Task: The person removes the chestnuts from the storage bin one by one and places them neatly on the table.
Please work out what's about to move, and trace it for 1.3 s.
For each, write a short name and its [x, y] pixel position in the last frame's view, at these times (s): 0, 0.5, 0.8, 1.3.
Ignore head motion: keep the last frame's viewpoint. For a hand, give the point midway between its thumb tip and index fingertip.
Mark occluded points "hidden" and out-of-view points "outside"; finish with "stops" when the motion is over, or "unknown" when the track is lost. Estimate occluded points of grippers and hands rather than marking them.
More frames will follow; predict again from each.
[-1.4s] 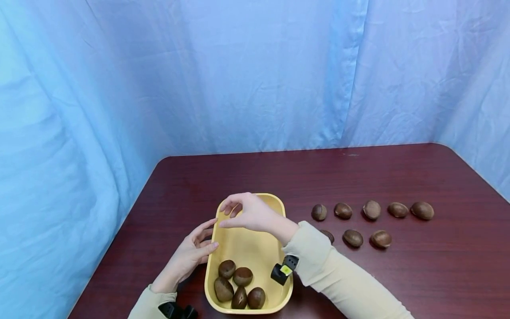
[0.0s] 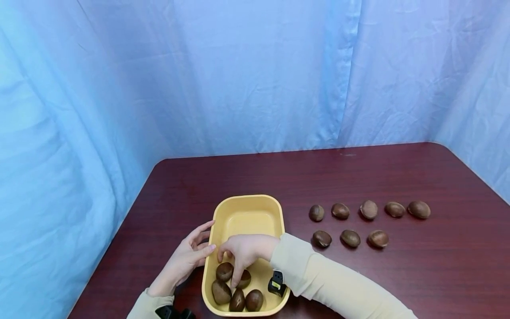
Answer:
brown chestnut: [244, 279] [247, 279] [250, 274] [242, 257]
right hand: [232, 274] [236, 276] [241, 272] [240, 258]

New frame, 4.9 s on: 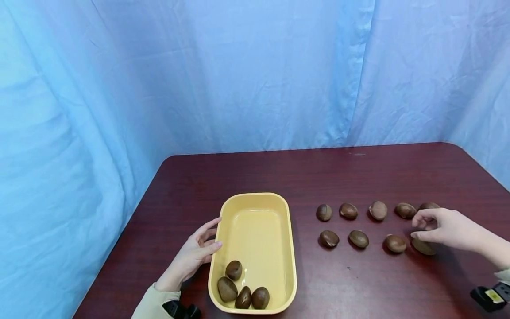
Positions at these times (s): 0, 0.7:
right hand: [413, 230] [374, 221]

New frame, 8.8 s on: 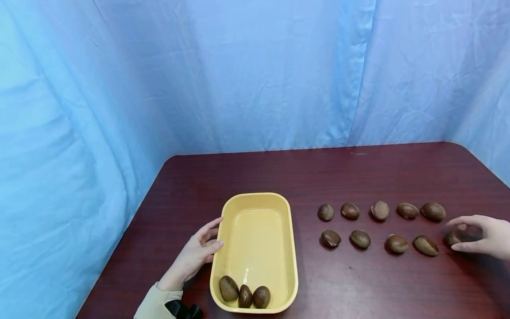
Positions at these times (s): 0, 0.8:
right hand: [447, 235] [397, 210]

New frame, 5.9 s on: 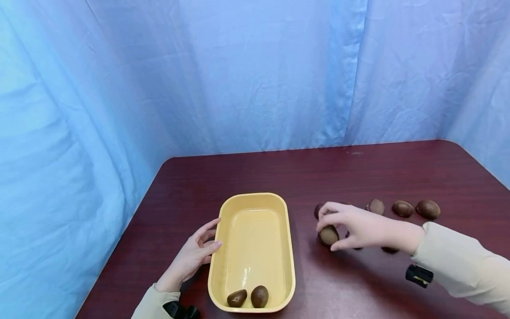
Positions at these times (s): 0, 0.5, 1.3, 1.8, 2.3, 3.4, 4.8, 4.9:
brown chestnut: [329, 236] [339, 273] [339, 277] [341, 278] [341, 285] stops
right hand: [326, 240] [336, 279] [339, 283] [340, 284] [326, 266] [253, 276] [267, 309] [267, 310]

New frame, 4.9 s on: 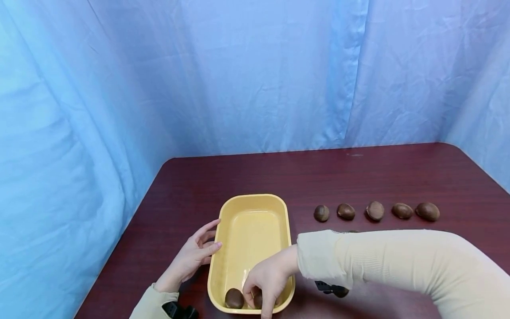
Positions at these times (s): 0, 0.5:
brown chestnut: [259, 300] [261, 274]
right hand: [267, 311] [265, 287]

